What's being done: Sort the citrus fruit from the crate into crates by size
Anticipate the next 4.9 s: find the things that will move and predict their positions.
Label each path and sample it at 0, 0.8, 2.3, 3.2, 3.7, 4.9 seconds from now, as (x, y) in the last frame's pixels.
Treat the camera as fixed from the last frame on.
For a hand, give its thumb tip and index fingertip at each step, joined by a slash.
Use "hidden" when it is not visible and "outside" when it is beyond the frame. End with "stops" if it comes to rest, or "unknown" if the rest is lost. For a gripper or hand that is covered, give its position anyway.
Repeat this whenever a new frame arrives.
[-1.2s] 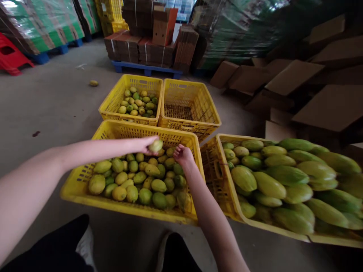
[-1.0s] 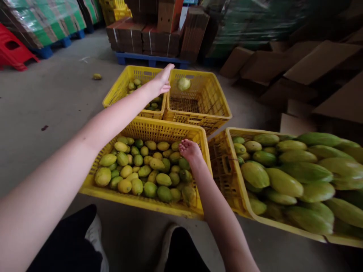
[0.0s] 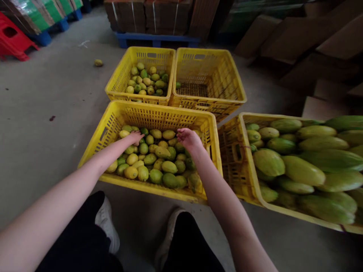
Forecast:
dark green citrus fruit: hidden hidden (153, 135) (153, 134) (151, 134) (142, 139)
yellow-green citrus fruit: hidden (160, 150) (166, 129) (166, 134) (165, 139) hidden
left hand: (148, 142)/(145, 138) (147, 142)/(147, 140) (157, 146)/(158, 129) (151, 138)/(157, 128) (148, 132)/(156, 132) (143, 124)/(149, 129)
right hand: (180, 134)/(182, 130) (159, 161)/(159, 149) (161, 135)/(171, 125) (159, 138)/(168, 129) (166, 128)/(161, 133) (130, 147)/(141, 129)

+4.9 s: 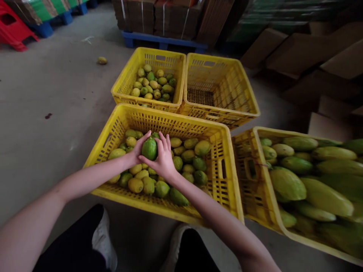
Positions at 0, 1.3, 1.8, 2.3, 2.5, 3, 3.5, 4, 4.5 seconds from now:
dark green citrus fruit: (149, 149) (172, 145) (171, 146) (174, 138) (174, 136) (173, 135) (174, 135) (171, 136) (172, 147)
yellow-green citrus fruit: hidden (151, 137) (154, 137) (157, 134) (158, 133) (160, 129) (161, 130) (157, 129) (154, 139)
left hand: (151, 132)/(157, 138) (150, 129)/(156, 131) (151, 128)/(163, 143) (161, 146)/(161, 127) (160, 145)/(161, 127) (156, 131)/(157, 128) (154, 130)/(157, 127) (150, 127)/(155, 126) (155, 131)/(160, 135)
right hand: (137, 158)/(149, 138) (172, 138)/(172, 138) (172, 136)/(168, 142) (166, 144)/(174, 131) (168, 142)/(180, 130) (176, 138)/(180, 132) (174, 137)/(178, 135) (173, 139)/(176, 134) (171, 135)/(169, 140)

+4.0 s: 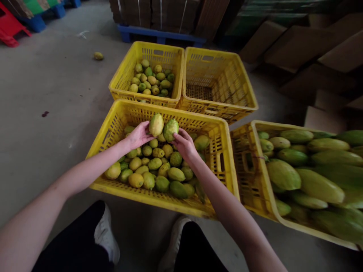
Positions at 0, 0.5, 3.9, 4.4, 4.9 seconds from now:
dark green citrus fruit: (171, 131) (171, 142) hidden hidden hidden
yellow-green citrus fruit: (156, 125) (153, 135) hidden hidden hidden
left hand: (149, 123)/(155, 122) (155, 126)/(160, 130) unknown
right hand: (173, 133)/(176, 129) (170, 130)/(169, 135) unknown

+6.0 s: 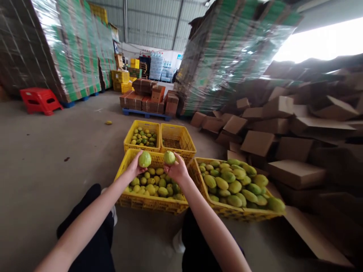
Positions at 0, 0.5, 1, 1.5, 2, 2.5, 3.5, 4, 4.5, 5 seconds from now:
large yellow-green citrus fruit: (145, 159) (157, 156) (156, 157) (149, 166) (147, 166) (160, 165) (152, 170) (150, 172) (151, 177) (164, 169)
green citrus fruit: (169, 158) (171, 163) (171, 159) (170, 168) (166, 173) (173, 169) (170, 171) (163, 168) (158, 164) (149, 162)
left hand: (143, 152)/(148, 158) (158, 154)/(156, 152) (155, 157)/(151, 153) (146, 153)/(154, 157) (144, 159)/(150, 159) (161, 163)/(159, 162) (150, 161)/(159, 165) (149, 163)/(154, 163) (150, 159)/(157, 157) (144, 150)/(149, 154)
right hand: (171, 152)/(167, 158) (170, 163)/(174, 163) (172, 160)/(173, 159) (172, 159)/(171, 164) (167, 163)/(165, 167) (167, 169)/(170, 166) (169, 160)/(167, 166) unknown

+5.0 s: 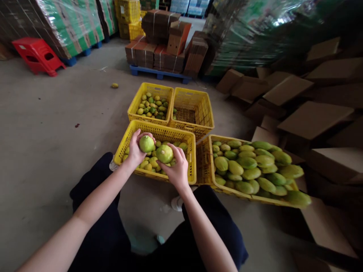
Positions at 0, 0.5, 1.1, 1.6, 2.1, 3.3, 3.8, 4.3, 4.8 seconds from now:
large yellow-green citrus fruit: (164, 153) (166, 153) (166, 148) (170, 148) (173, 153) (176, 171) (180, 139) (184, 109) (184, 109)
green citrus fruit: (146, 144) (150, 152) (145, 149) (146, 153) (142, 153) hidden hidden hidden hidden
left hand: (141, 129)/(147, 134) (148, 138)/(154, 143) (143, 141)/(146, 142) (145, 147)/(149, 144) (140, 148)/(151, 149) (139, 138)/(143, 144) (129, 172)/(130, 168) (133, 172)/(132, 168) (142, 153)/(144, 152)
right hand: (158, 158)/(165, 144) (157, 162)/(169, 150) (164, 158)/(169, 151) (168, 152)/(166, 153) (173, 159)/(166, 157) (175, 174)/(168, 180) unknown

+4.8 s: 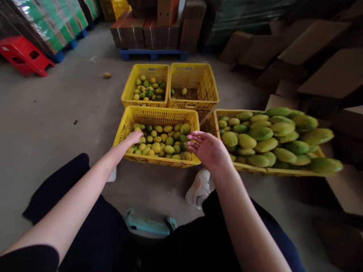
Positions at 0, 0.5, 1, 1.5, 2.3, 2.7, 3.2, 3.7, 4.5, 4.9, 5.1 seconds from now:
large bumpy green citrus fruit: hidden (138, 132) (179, 147) (205, 150) (182, 140) (165, 147) (161, 142) (162, 146) (164, 144) (164, 138) (161, 136)
yellow citrus fruit: hidden hidden hidden (158, 148) (147, 123) (143, 139) (142, 142) (141, 146) (146, 140) (139, 137) (141, 134)
left hand: (142, 140)/(144, 139) (146, 143)/(146, 142) (168, 139)/(176, 132) (161, 153)/(161, 147) (143, 126)/(146, 120) (146, 144)/(143, 131) (147, 154)/(144, 134) (147, 157)/(143, 140) (143, 141)/(150, 134) (135, 142)/(138, 130) (136, 135)/(138, 133)
right hand: (195, 135)/(194, 133) (184, 140)/(182, 141) (194, 142)/(183, 142) (211, 139)/(204, 136) (188, 134)/(185, 132) (153, 152)/(165, 141) (156, 148)/(159, 132) (158, 151)/(158, 135) (158, 140)/(164, 141) (154, 150)/(169, 127) (155, 145)/(167, 130)

